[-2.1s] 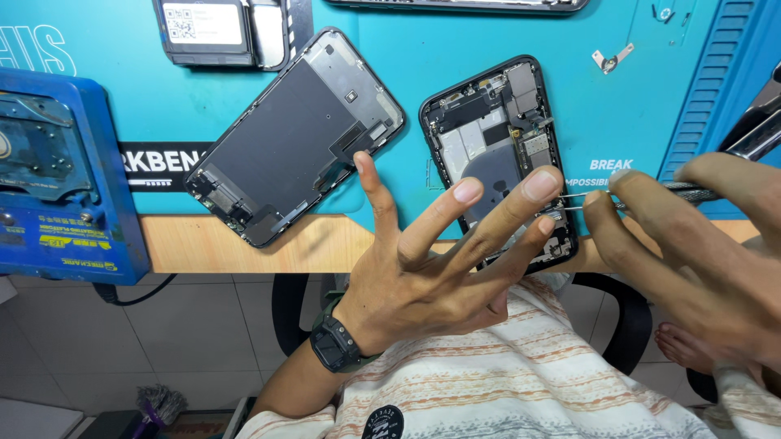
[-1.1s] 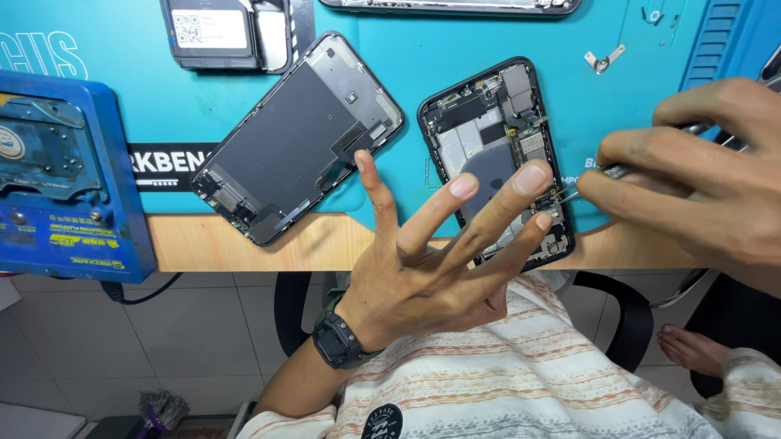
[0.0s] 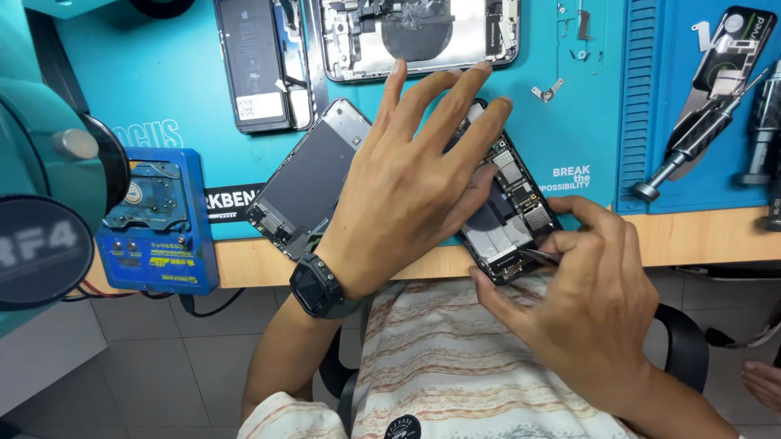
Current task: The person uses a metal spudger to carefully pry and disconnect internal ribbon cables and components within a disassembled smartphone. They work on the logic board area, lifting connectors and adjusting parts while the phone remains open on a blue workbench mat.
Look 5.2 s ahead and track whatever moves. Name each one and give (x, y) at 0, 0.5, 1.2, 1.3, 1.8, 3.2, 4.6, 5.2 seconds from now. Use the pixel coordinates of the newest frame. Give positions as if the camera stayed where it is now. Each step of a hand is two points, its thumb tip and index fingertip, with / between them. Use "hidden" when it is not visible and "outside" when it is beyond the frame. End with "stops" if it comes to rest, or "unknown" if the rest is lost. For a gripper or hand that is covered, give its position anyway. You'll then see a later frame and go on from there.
open black smartphone with logic board: (492, 195) (514, 201) (523, 190) (524, 186) (526, 191) (522, 194) stops
metal tweezers: (552, 257) (609, 231) (643, 253) (630, 273) (535, 270) (511, 224) (505, 210) (513, 206)
left hand: (493, 158)/(502, 113) (487, 210)/(486, 199) (482, 227)/(493, 187) (480, 212)/(488, 186) (473, 198)/(472, 201) (468, 206)/(466, 165) (473, 217)/(448, 168) (463, 205)/(471, 183)
right hand: (480, 268)/(557, 251) (579, 240)/(612, 223) (612, 273)/(624, 222) (605, 275)/(605, 240) (502, 244)/(513, 229) (484, 195)/(493, 202) (483, 191)/(488, 199) (487, 189)/(491, 193)

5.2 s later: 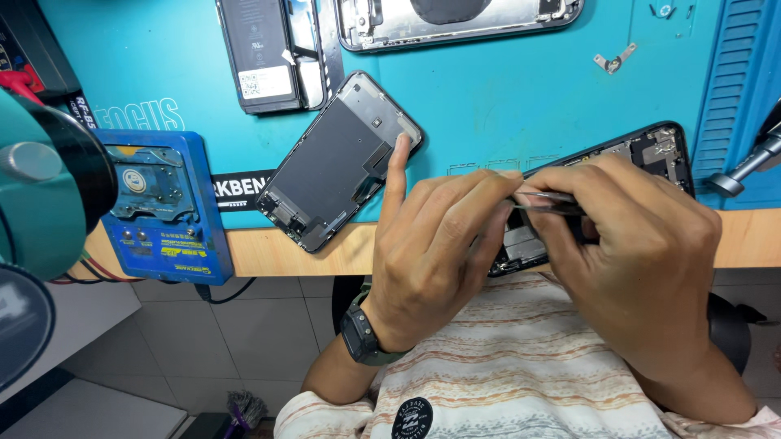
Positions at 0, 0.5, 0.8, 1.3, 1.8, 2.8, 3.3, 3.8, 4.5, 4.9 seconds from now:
metal tweezers: (559, 204) (553, 262) (540, 287) (572, 266) (558, 256) (550, 255) stops
left hand: (499, 206)/(512, 180) (502, 237)/(511, 212) (507, 220)/(522, 212) (497, 209)/(507, 208) (513, 248)/(504, 212) (523, 269)/(507, 211) (519, 265)/(506, 211) (515, 264)/(503, 212) stops
right hand: (529, 183)/(531, 186) (526, 239)/(526, 214) (533, 269)/(527, 235) (560, 279)/(568, 242) (564, 264)/(557, 239) (564, 264)/(550, 240) (545, 278)/(543, 245) (551, 280)/(541, 244) (555, 267)/(551, 240) (561, 263)/(548, 237)

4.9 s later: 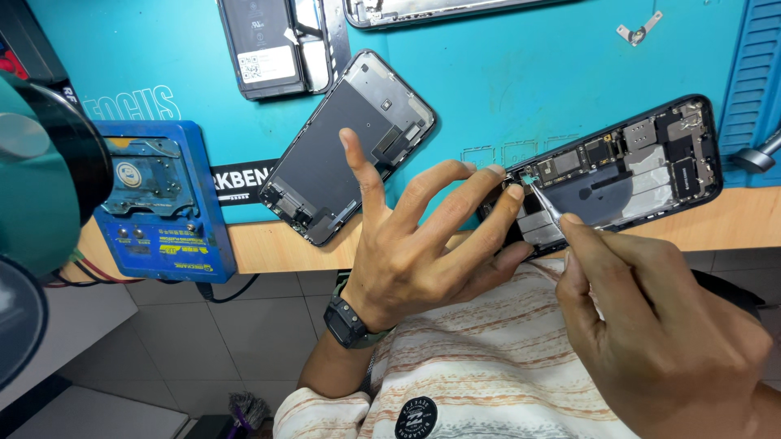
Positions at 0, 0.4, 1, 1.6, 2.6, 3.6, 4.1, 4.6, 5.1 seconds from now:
metal tweezers: (570, 237) (568, 231) (570, 236) (578, 245) (579, 241) (585, 237) (593, 237) (586, 232) (645, 263)
left hand: (535, 246)/(522, 192) (538, 247)/(524, 193) (534, 245)/(522, 193) (535, 240)/(525, 191) (524, 189)/(527, 193) (515, 179)/(529, 196) (531, 171)/(545, 181) (535, 176)/(544, 173) (542, 188)/(541, 169)
right hand: (581, 245)/(567, 218) (571, 249)/(568, 213) (572, 246)/(569, 220) (581, 256)/(579, 232) (576, 237)/(578, 221) (587, 233)/(582, 221) (595, 236)/(589, 221) (589, 230)/(583, 216) (625, 257)/(637, 238)

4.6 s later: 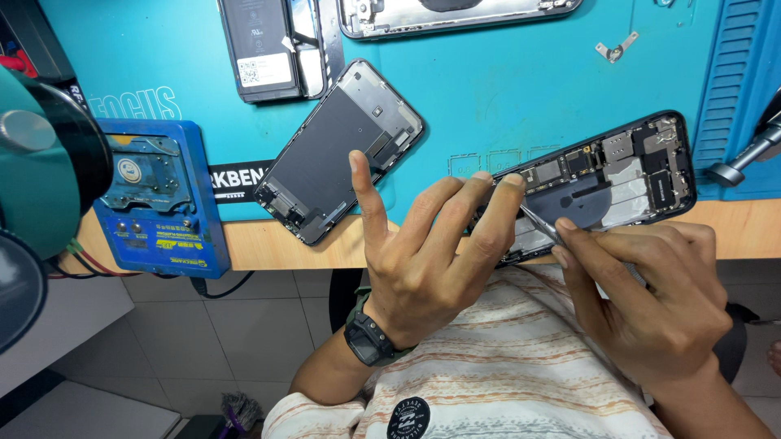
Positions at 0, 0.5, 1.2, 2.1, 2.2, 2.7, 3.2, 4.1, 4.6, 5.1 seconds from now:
open black smartphone with logic board: (580, 189) (582, 189) (578, 196) (576, 191) (577, 191) (577, 191) (577, 191) (579, 194) (569, 202) (572, 200)
metal tweezers: (563, 243) (617, 273) (599, 280) (552, 244) (552, 244) (551, 243) (552, 244) (562, 252) (658, 237) (588, 209)
left hand: (512, 188)/(518, 185) (517, 199)/(516, 182) (537, 165)/(544, 122) (523, 158)/(554, 109) (517, 153)/(555, 107) (513, 157)/(557, 107) (514, 150)/(575, 93) (525, 141)/(597, 86) (514, 201)/(522, 176) (507, 196)/(512, 178)
right hand: (566, 241)/(560, 227) (599, 267)/(611, 249) (584, 264)/(593, 232) (558, 237)/(546, 224) (558, 237)/(546, 223) (557, 235)/(545, 223) (557, 232)/(544, 223) (569, 253)/(564, 230) (604, 236)/(636, 200) (530, 236)/(560, 152)

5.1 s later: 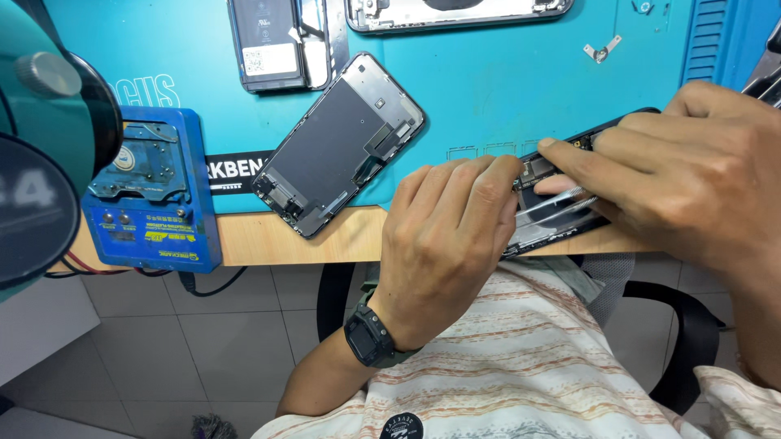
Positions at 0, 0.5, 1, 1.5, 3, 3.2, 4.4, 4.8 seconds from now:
open black smartphone with logic board: (570, 187) (569, 187) (565, 184) (585, 176) (576, 178) (577, 178) (583, 181) (586, 184)
metal tweezers: (583, 198) (590, 207) (596, 217) (653, 245) (662, 158) (663, 158) (571, 247) (577, 250)
left hand: (510, 182)/(516, 164) (506, 182)/(505, 174) (503, 182)/(503, 183) (559, 174)/(570, 165) (613, 164)/(626, 164) (604, 155)/(618, 150) (502, 174)/(523, 182) (528, 195)/(508, 204)
right hand: (530, 224)/(556, 145) (534, 183)/(543, 159) (572, 221)/(581, 171) (642, 241)/(651, 206) (619, 142)/(639, 154) (623, 141)/(640, 152) (577, 255)/(573, 225) (575, 248)/(573, 222)

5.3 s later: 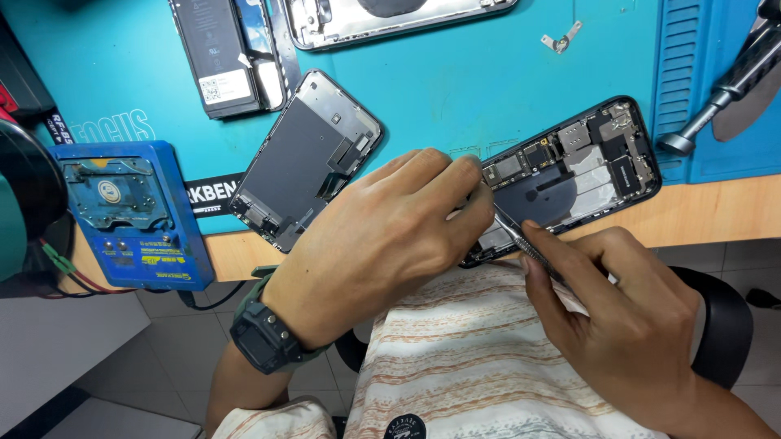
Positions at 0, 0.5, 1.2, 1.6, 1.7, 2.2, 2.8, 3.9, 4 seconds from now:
metal tweezers: (539, 255) (539, 256) (532, 245) hidden hidden hidden (663, 242) (649, 219) (640, 211)
left hand: (479, 214)/(468, 207) (472, 206)/(460, 213) (466, 193)/(476, 199) (505, 148)/(521, 188) (496, 153)/(517, 202) (534, 148)/(526, 174) (538, 150)/(527, 181) (562, 157)/(551, 152) (556, 154)/(549, 158)
right hand: (535, 257)/(533, 224) (533, 251)/(528, 222) (527, 248)/(530, 220) (538, 246)/(537, 230) (538, 246)/(537, 231) (538, 245)/(538, 247) (652, 240)/(665, 205) (639, 210)/(653, 181) (633, 208)/(645, 182)

